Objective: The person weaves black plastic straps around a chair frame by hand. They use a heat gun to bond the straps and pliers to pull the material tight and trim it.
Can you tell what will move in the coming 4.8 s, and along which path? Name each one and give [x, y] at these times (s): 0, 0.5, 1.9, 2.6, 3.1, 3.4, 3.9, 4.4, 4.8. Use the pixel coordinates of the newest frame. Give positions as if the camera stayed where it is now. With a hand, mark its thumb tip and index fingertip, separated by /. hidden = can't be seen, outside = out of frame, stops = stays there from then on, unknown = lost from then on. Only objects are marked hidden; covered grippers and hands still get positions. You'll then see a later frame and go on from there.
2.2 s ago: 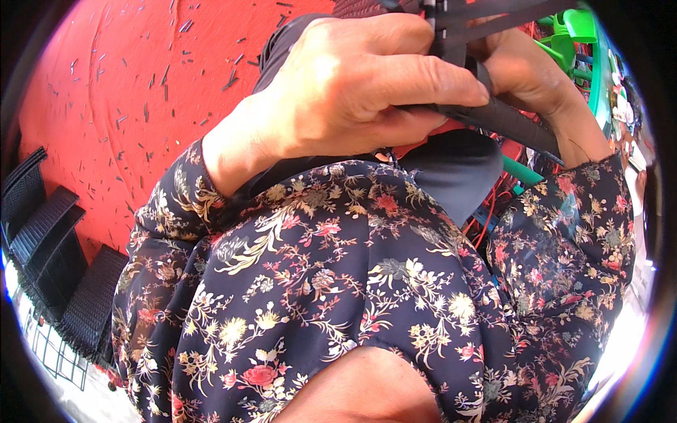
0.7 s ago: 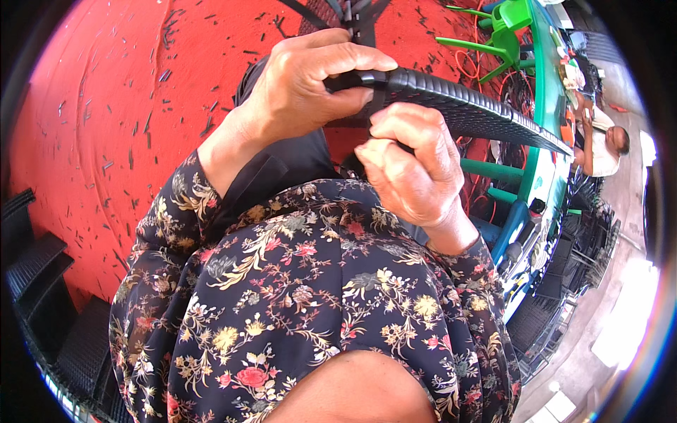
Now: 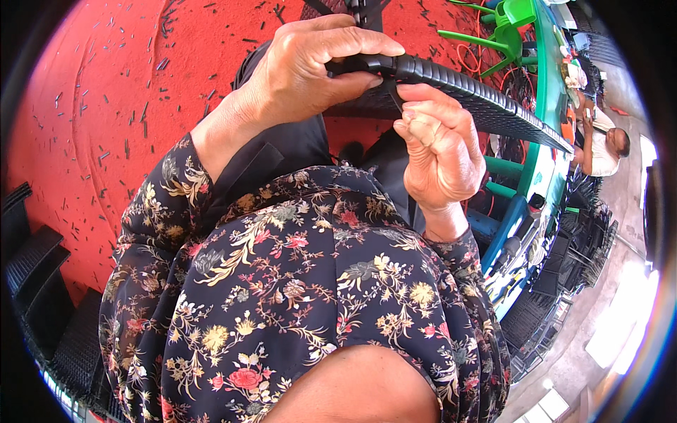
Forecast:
black woven chair: [434, 87] [441, 88] [431, 92] [435, 83] [399, 50] [426, 57] [406, 45] [466, 58] [481, 55]
gray pneumatic staple gun: hidden hidden [535, 230] [535, 230] [508, 203] [514, 214] [466, 114] [407, 88] [443, 78]
left hand: [362, 76]/[394, 46] [358, 72]/[382, 32] [393, 31]/[395, 27] outside outside outside outside outside outside
right hand: [383, 119]/[401, 118] [391, 102]/[407, 103] [430, 65]/[452, 39] [481, 131]/[497, 122] [505, 191]/[526, 209] [499, 211]/[503, 213] [441, 164]/[488, 127] [399, 144]/[427, 81] [384, 139]/[427, 74]

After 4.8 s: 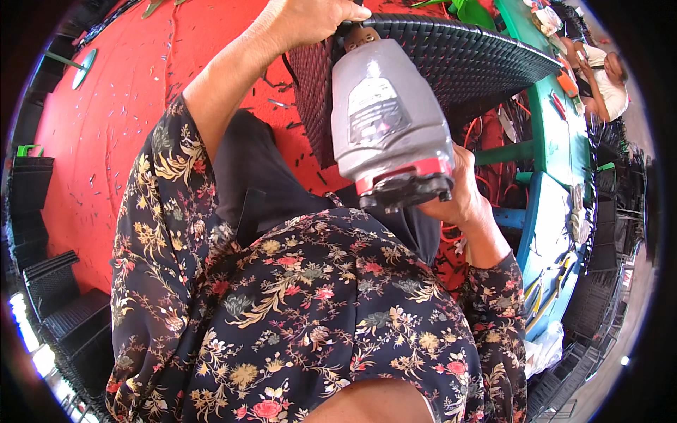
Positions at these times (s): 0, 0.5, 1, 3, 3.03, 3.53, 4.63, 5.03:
black woven chair: [450, 63] [461, 60] [475, 63] [482, 81] [484, 79] [452, 68] [448, 96] [398, 106]
gray pneumatic staple gun: [389, 122] [416, 116] [439, 115] [414, 114] [415, 111] [438, 132] [553, 192] [553, 192]
left hand: [358, 13]/[337, 11] [373, 11]/[347, 11] [382, 10]/[358, 9] [385, 8]/[368, 13] [385, 8]/[369, 13] [373, 14]/[364, 16] [274, 67]/[273, 64] [279, 91]/[273, 83]
right hand: [391, 185]/[406, 108] [392, 183]/[411, 113] [397, 184]/[411, 131] [384, 177]/[405, 113] [384, 177]/[406, 113] [405, 189]/[440, 129] [556, 199]/[575, 204] [518, 291]/[532, 291]

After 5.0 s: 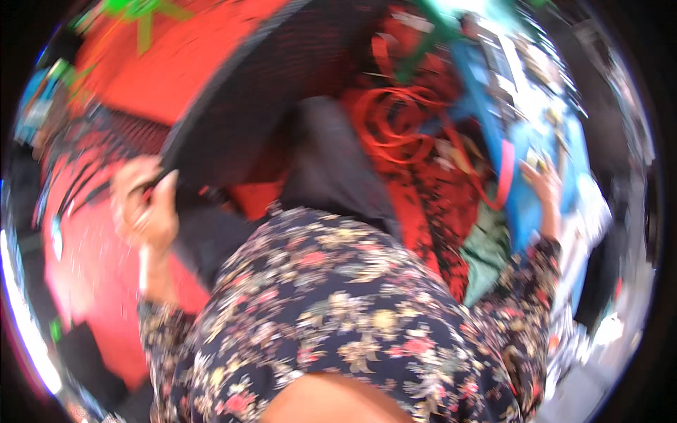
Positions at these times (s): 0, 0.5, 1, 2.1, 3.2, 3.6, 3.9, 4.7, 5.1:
black woven chair: [254, 106] [230, 117] [227, 123] [221, 143] [226, 138] [240, 129] [247, 132] [234, 176] [228, 176]
yellow-handled snips: [537, 164] [518, 90] [232, 146] [226, 143] [453, 167] [507, 181] [507, 181] [507, 181] hidden
left hand: [163, 173]/[153, 174] [190, 173]/[176, 161] [204, 182]/[196, 181] [216, 204]/[211, 207] [187, 168]/[179, 162] [199, 167]/[190, 154] [203, 187]/[203, 177] [163, 164]/[165, 164] [178, 157]/[182, 160]
right hand: [527, 172]/[542, 163] [516, 99]/[522, 60] [278, 125]/[236, 121] [270, 107]/[221, 119] [396, 64]/[394, 28] [217, 155]/[200, 102] [208, 163]/[196, 120] [200, 171]/[195, 133] [195, 173]/[210, 132]

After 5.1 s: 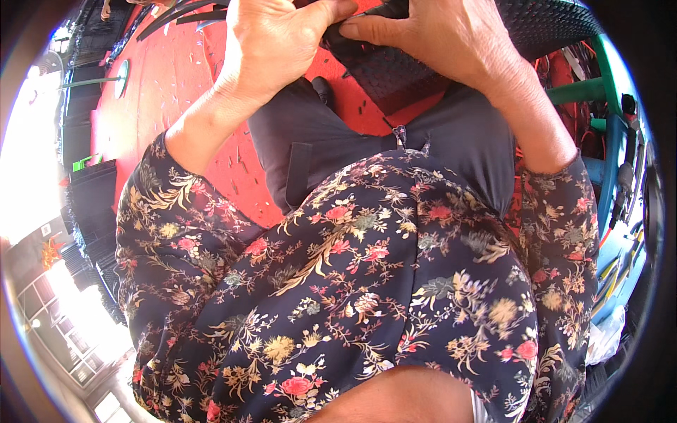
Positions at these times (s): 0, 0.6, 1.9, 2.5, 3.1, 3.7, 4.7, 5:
black woven chair: [397, 63] [403, 63] [396, 61] [417, 51] [421, 57] [431, 48] [407, 42] [416, 40]
left hand: [338, 6]/[343, 10] [343, 13]/[350, 16] outside [207, 421]/outside outside [401, 302]/[381, 260] [342, 30]/[355, 9] [340, 33]/[356, 20]
right hand: [355, 33]/[403, 4] [353, 37]/[406, 13] [375, 2]/[389, 10] outside/[377, 3] outside outside outside outside

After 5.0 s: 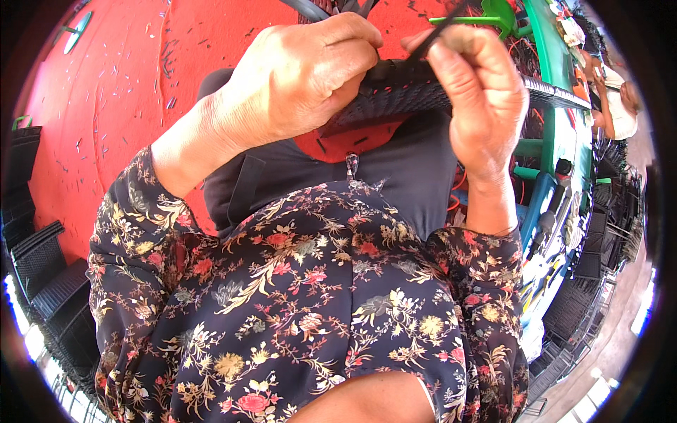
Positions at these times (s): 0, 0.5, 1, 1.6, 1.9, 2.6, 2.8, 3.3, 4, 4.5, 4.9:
black woven chair: [407, 93] [497, 108] [445, 87] [397, 77] [387, 65] [429, 98] [441, 101] [457, 109] [469, 132] [447, 127] [437, 103]
slim metal weaving tool: hidden hidden hidden hidden hidden [474, 113] [460, 112] [472, 126] [480, 113] [460, 130] [442, 146]
left hand: [342, 63]/[365, 58] [333, 70]/[354, 62] [271, 41]/[299, 39] [262, 50]/[270, 44] [309, 60]/[336, 37] [366, 105]/[413, 76] [372, 112]/[422, 84] [373, 127]/[426, 97] [395, 138]/[469, 104] [401, 175]/[451, 144] [359, 129]/[405, 92]
right hand: [430, 49]/[423, 43] [382, 98]/[380, 67] [547, 256]/[549, 253] [509, 300]/[514, 300] [541, 303]/[547, 297] [513, 124]/[482, 100] [518, 116]/[484, 95] [526, 116]/[503, 105] [523, 104]/[500, 86] [527, 141]/[507, 115] [498, 155]/[487, 129]

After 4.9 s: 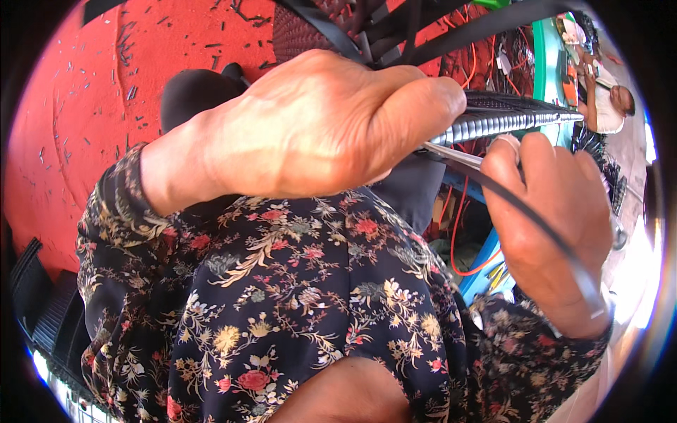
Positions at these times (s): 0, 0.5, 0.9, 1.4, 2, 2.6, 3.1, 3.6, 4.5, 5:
black woven chair: [471, 116] [448, 80] [460, 70] [456, 69] [440, 63] [429, 72] [449, 84] [475, 90] [476, 92] [467, 100]
slim metal weaving tool: [460, 158] [436, 94] [445, 83] [432, 77] [450, 50] [456, 60] [471, 76] [486, 121] [475, 108] [493, 111]
left hand: [374, 123]/[440, 96] [384, 73]/[435, 48] [405, 56]/[457, 24] [402, 51]/[450, 12] [426, 43]/outside [437, 53]/outside [452, 73]/[472, 10] [449, 97]/[474, 22] [444, 103]/[468, 30] [441, 98]/[475, 36]
right hand: [513, 179]/[512, 154] [497, 148]/[474, 117] [484, 134]/[482, 118] [460, 133]/[449, 94] [468, 102]/[472, 93] [485, 98]/[471, 86] [498, 131]/[488, 109] [510, 160]/[498, 125] [516, 166]/[499, 121] [538, 133]/[545, 114]

